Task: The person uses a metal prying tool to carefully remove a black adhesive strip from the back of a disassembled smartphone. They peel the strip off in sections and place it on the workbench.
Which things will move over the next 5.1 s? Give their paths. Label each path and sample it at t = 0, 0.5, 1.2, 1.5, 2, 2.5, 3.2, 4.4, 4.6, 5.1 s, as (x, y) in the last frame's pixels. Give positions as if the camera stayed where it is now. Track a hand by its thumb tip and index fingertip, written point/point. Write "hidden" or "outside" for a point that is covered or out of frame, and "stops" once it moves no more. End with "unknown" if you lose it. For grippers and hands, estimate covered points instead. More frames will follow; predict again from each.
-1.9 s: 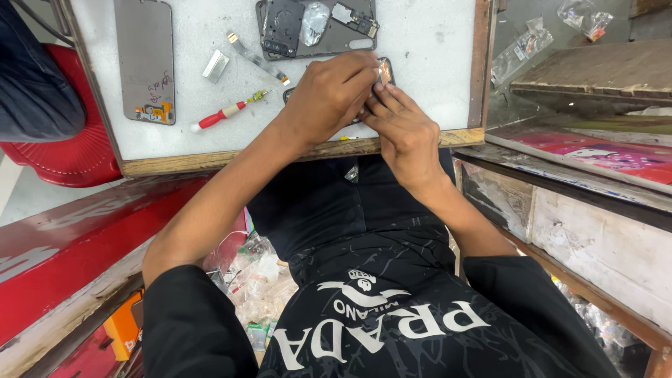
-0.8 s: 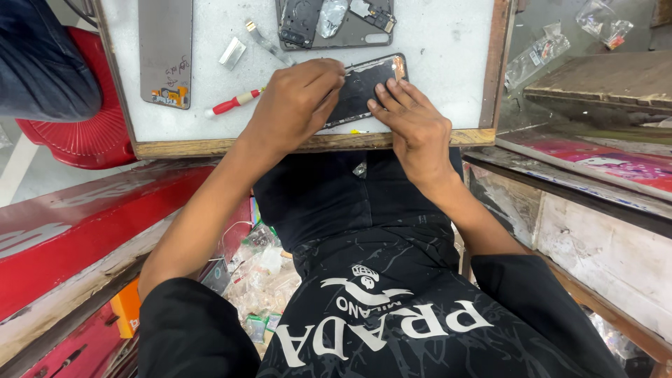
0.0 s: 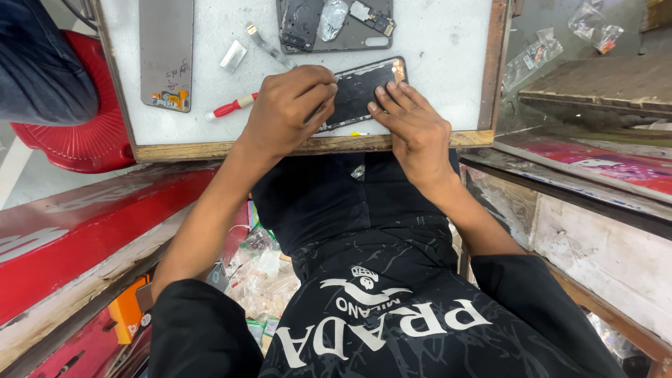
thin metal prying tool: (318, 108) (315, 100) (356, 67) (338, 78) (345, 76) (348, 73) (345, 78) (273, 110) (276, 109) (282, 110)
left hand: (334, 96)/(333, 88) (338, 93)/(334, 85) (368, 70)/(366, 61) (352, 79)/(350, 70) (359, 78)/(359, 70) (363, 76)/(362, 68) (355, 79)/(350, 72) (294, 95)/(293, 87) (295, 94)/(292, 92) (301, 101)/(299, 95)
right hand: (392, 117)/(372, 101) (386, 121)/(362, 102) (384, 117)/(363, 103) (390, 118)/(366, 104) (390, 120)/(368, 104) (392, 121)/(367, 105) (392, 120)/(364, 106) (351, 135)/(348, 110) (327, 142)/(320, 115) (345, 127)/(327, 118)

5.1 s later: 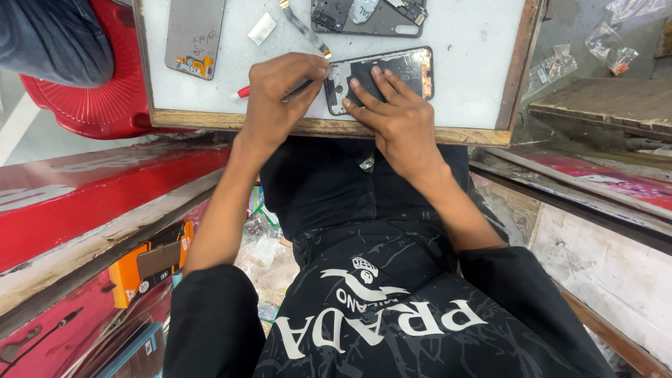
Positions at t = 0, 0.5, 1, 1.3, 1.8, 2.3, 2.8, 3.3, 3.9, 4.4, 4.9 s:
black smartphone frame: (379, 81) (374, 84) (375, 84) (378, 79) (377, 77) (379, 74) (378, 75) (377, 77) (373, 82) (366, 74) (366, 74)
thin metal prying tool: (302, 87) (313, 82) (314, 90) (317, 87) (322, 82) (321, 87) (327, 90) (320, 88) (311, 77) (319, 107) (303, 70)
left hand: (323, 80)/(321, 73) (332, 78)/(330, 69) (330, 83)/(334, 71) (330, 83)/(338, 72) (342, 77)/(341, 66) (345, 78)/(342, 66) (350, 74)/(343, 65) (339, 78)/(341, 66) (345, 76)/(343, 62) (345, 106)/(345, 99) (318, 67)/(313, 46)
right hand: (362, 111)/(345, 100) (366, 111)/(344, 102) (368, 108)/(347, 103) (367, 108)/(348, 100) (371, 106)/(349, 98) (381, 107)/(353, 99) (377, 105)/(350, 97) (377, 107)/(349, 100) (356, 108)/(361, 79) (380, 91)/(377, 93) (418, 60)/(415, 52)

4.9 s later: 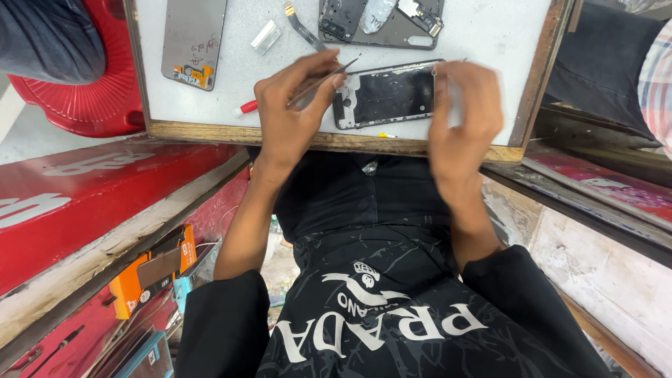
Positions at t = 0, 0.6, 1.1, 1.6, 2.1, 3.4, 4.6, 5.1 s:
thin metal prying tool: (321, 81) (328, 115) (324, 105) (342, 103) (362, 100) hidden hidden hidden
left hand: (338, 79)/(334, 56) (343, 99)/(349, 82) (345, 95)/(356, 84) (348, 98)/(356, 82) (381, 89)/(386, 76) (422, 78)/(425, 64) (387, 97)/(392, 88) (393, 104)/(398, 90)
right hand: (445, 77)/(443, 69) (368, 123)/(366, 95) (386, 122)/(367, 100) (383, 120)/(366, 99) (386, 119)/(375, 103) (404, 119)/(396, 116) (394, 120)/(390, 109) (402, 125)/(391, 118)

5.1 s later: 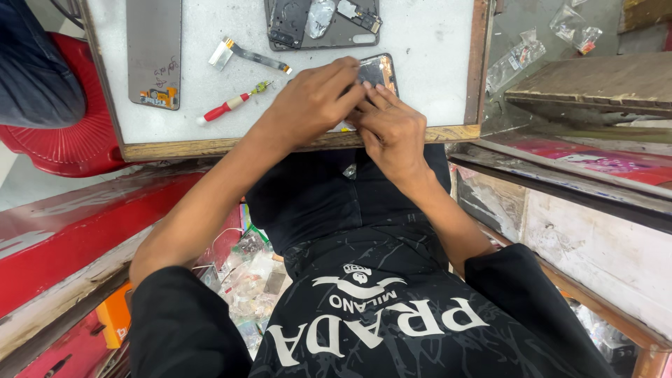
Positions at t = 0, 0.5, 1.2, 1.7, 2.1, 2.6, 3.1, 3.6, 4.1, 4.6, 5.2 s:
thin metal prying tool: hidden hidden hidden (320, 99) (323, 90) (313, 102) hidden hidden hidden hidden (362, 70)
left hand: (354, 101)/(355, 86) (367, 95)/(370, 82) (338, 89)/(340, 77) (335, 88)/(334, 79) (341, 83)/(338, 74) (332, 89)/(329, 82) (331, 96)/(330, 87) (338, 94)/(338, 82) (348, 91)/(350, 74) (377, 74)/(379, 60) (380, 67)/(375, 61)
right hand: (367, 120)/(355, 114) (360, 120)/(354, 114) stops

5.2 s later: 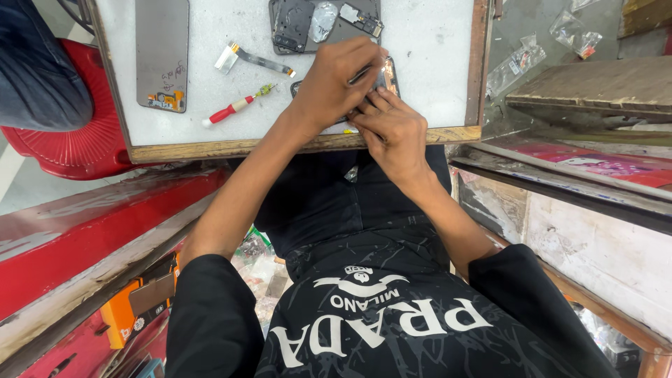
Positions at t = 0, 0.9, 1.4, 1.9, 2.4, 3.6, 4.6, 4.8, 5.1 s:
thin metal prying tool: (362, 72) (319, 89) (295, 98) (284, 119) (300, 130) (304, 137) (300, 129) (308, 156) (302, 128)
left hand: (380, 69)/(375, 64) (356, 93)/(360, 78) (313, 89)/(310, 83) (291, 110)/(289, 94) (303, 111)/(293, 97) (301, 115)/(292, 102) (293, 109)/(286, 98) (301, 130)/(299, 129) (295, 111)/(292, 104)
right hand: (356, 120)/(353, 111) (356, 119)/(352, 109) (353, 118)/(351, 107) (352, 118)/(349, 107) (365, 118)/(338, 104) stops

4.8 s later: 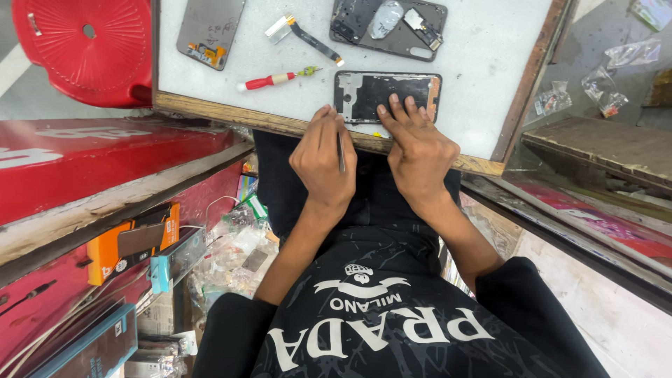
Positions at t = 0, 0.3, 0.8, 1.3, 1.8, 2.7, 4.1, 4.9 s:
thin metal prying tool: (340, 147) (343, 118) (338, 131) (267, 104) (270, 107) (285, 132) (363, 105) (361, 105)
left hand: (341, 120)/(339, 117) (341, 99)/(340, 92) (341, 111)/(339, 103) (292, 101)/(295, 109) (294, 104)/(297, 112) (307, 113)/(308, 104) (384, 80)/(375, 72) (375, 76)/(371, 69)
right hand: (403, 125)/(382, 105) (403, 126)/(383, 106) (403, 123)/(383, 105) (358, 89)/(338, 86) (350, 82)/(339, 82) (385, 120)/(379, 75) (389, 84)/(407, 49) (388, 83)/(401, 52)

